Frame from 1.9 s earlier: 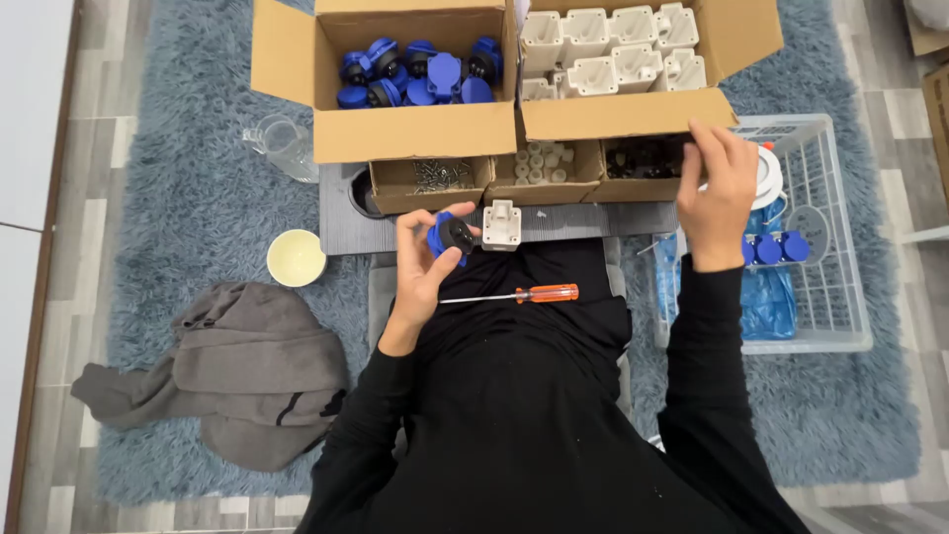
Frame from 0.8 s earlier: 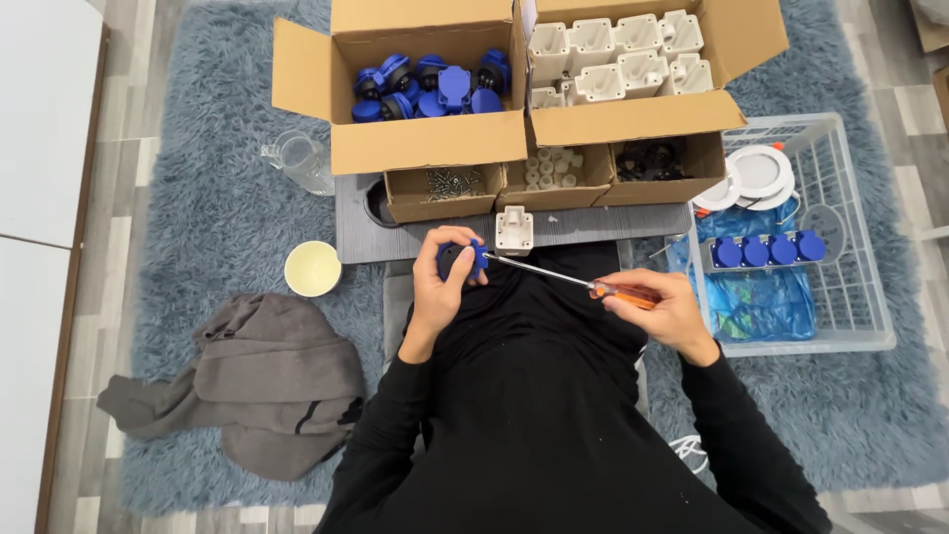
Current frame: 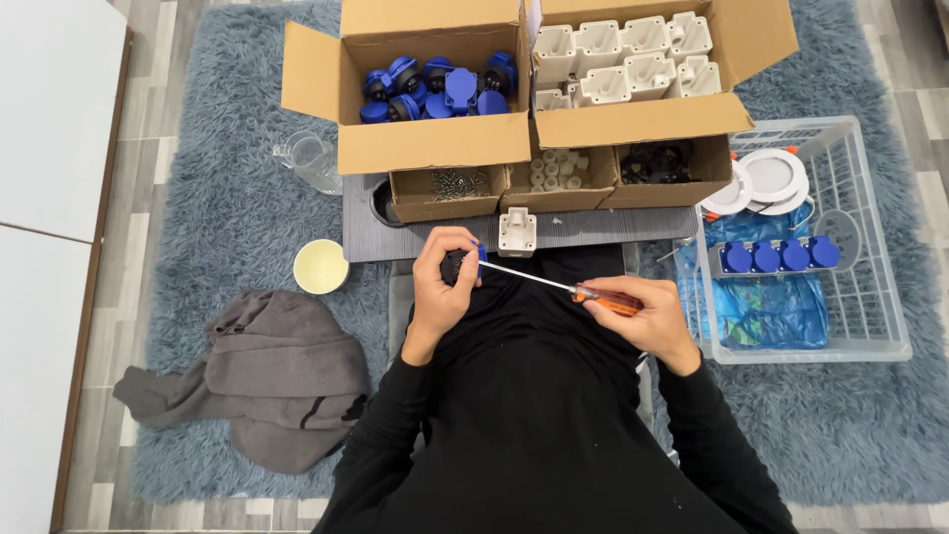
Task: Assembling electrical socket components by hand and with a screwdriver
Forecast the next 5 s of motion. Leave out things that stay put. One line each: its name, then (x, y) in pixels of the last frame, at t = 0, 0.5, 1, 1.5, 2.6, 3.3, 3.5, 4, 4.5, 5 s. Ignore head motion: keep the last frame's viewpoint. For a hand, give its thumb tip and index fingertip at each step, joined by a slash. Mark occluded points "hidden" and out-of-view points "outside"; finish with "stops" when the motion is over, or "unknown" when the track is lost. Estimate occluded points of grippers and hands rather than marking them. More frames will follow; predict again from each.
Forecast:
blue and black socket with flip lid: (464, 264) (460, 264) (459, 266) (456, 263) (447, 263) stops
orange-handled screwdriver: (569, 288) (567, 290) (563, 292) (562, 293) (537, 301) (537, 305) (539, 304) (539, 306) (532, 307) (530, 309)
left hand: (477, 249)/(477, 251) (473, 245)/(474, 253) (471, 245)/(473, 260) (469, 244)/(469, 257) (467, 239)/(462, 264) (463, 244)/(462, 263) (464, 244)/(462, 261) (468, 248)/(462, 262) (465, 247)/(463, 266) (462, 243)/(456, 260)
right hand: (589, 304)/(589, 289) (587, 303)/(586, 287) (582, 303)/(581, 287) (581, 305)/(579, 287) (548, 320)/(549, 300) (551, 321)/(548, 306) (554, 319)/(550, 305) (552, 319)/(552, 304) (544, 324)/(542, 302) (543, 327)/(541, 308)

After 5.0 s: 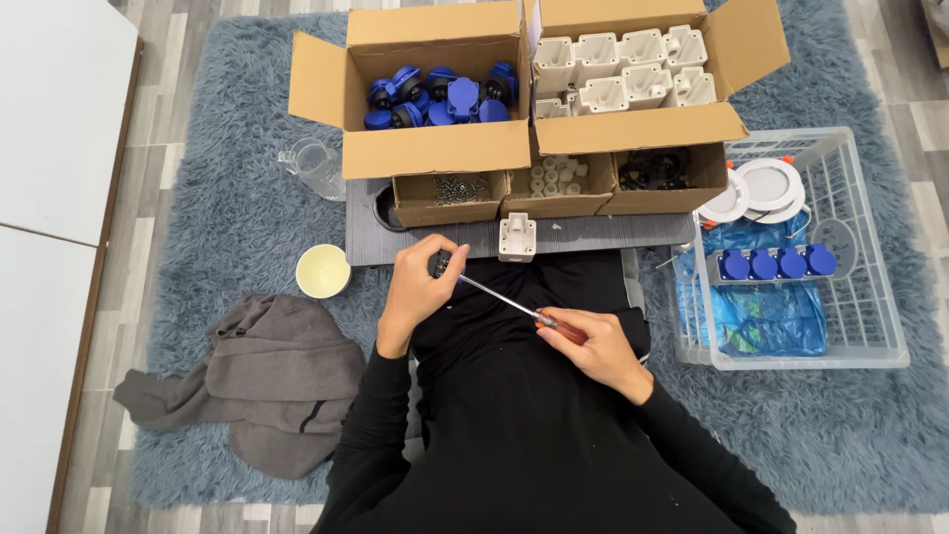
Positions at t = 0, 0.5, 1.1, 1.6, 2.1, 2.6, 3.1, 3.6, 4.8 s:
blue and black socket with flip lid: (443, 266) (445, 266) (445, 264) (448, 266) (444, 265) (442, 263) (435, 252) (497, 275) (512, 315)
left hand: (465, 248)/(459, 265) (468, 250)/(460, 267) (464, 245)/(458, 263) (468, 248)/(462, 266) (460, 243)/(461, 269) (457, 241)/(457, 268) (469, 253)/(445, 236) (492, 256)/(515, 255) (500, 278)/(528, 312)
right hand: (544, 333)/(542, 314) (546, 332)/(545, 309) (545, 334)/(542, 315) (547, 333)/(545, 313) (541, 332)/(541, 311) (543, 335)/(540, 317) (547, 323)/(544, 304) (540, 298)/(542, 263) (541, 339)/(520, 300)

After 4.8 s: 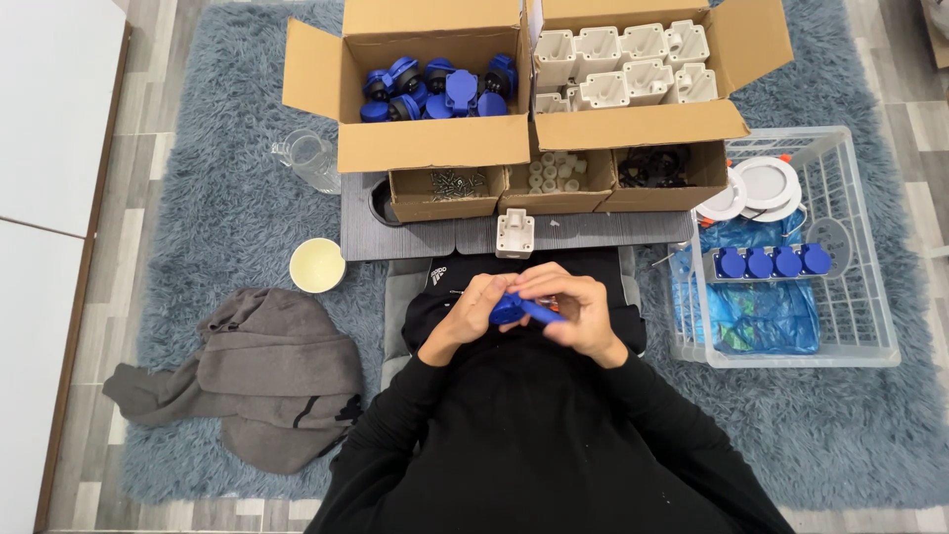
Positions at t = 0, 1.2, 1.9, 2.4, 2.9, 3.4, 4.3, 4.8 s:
blue and black socket with flip lid: (513, 309) (519, 301) (524, 279) hidden hidden hidden hidden hidden
left hand: (502, 271)/(529, 305) (507, 280)/(531, 283) (517, 255)/(528, 268) (463, 104)/(439, 102) (472, 175)/(465, 168) (529, 261)/(505, 212) (530, 262)/(509, 219) (530, 261)/(508, 220)
right hand: (543, 333)/(522, 293) (505, 319)/(525, 275) (538, 290)/(547, 254) (585, 246)/(589, 228) (543, 252)/(552, 229) (527, 234)/(524, 228) (516, 231)/(507, 229) (515, 229)/(505, 229)

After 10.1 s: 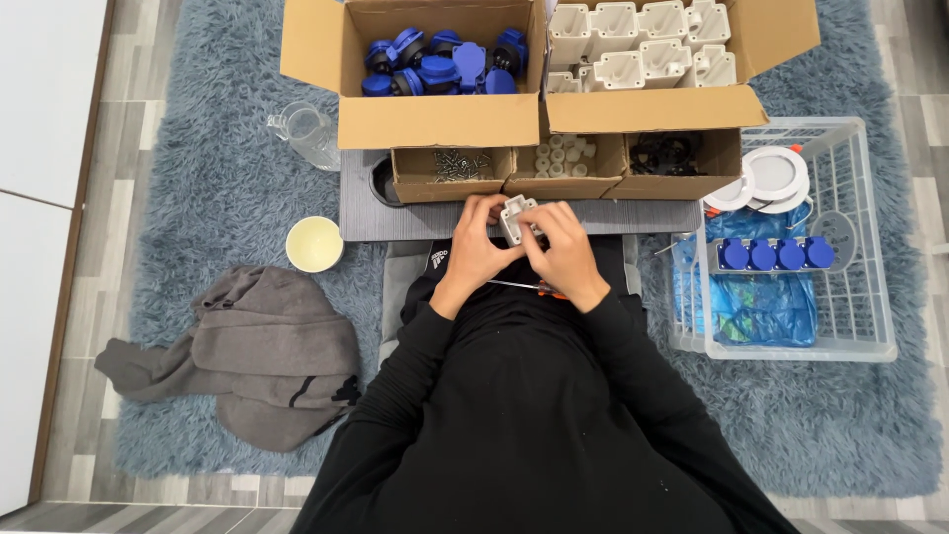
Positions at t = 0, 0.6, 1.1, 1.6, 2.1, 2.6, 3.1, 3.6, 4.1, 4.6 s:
left hand: (528, 244)/(508, 200) (538, 232)/(523, 185) (529, 251)/(521, 207) (528, 251)/(521, 206) (536, 253)/(504, 215) (532, 241)/(524, 199) (531, 243)/(516, 194) stops
right hand: (523, 222)/(517, 220) (545, 190)/(543, 179) (523, 212)/(518, 211) (523, 215)/(517, 214) (554, 214)/(554, 200) (555, 213)/(552, 208) (527, 207)/(520, 205) stops

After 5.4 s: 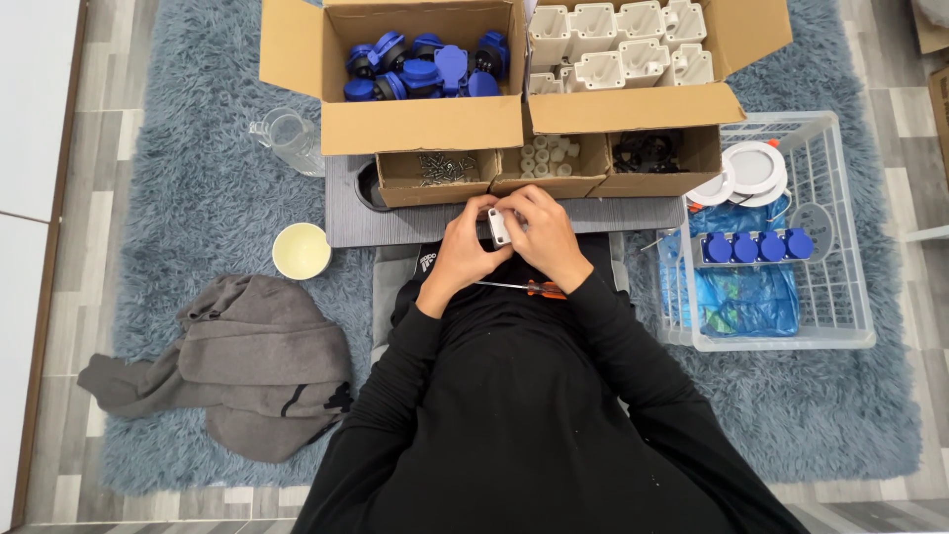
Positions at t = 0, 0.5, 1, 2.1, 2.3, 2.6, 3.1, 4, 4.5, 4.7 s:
right hand: (505, 210)/(497, 210) (506, 209)/(500, 212) (502, 212)/(497, 213) (504, 210)/(496, 212) (502, 212)/(497, 214) (504, 211)/(498, 211) (506, 212)/(498, 212) (511, 212)/(504, 213) (536, 218)/(532, 215) (531, 225)/(523, 224)

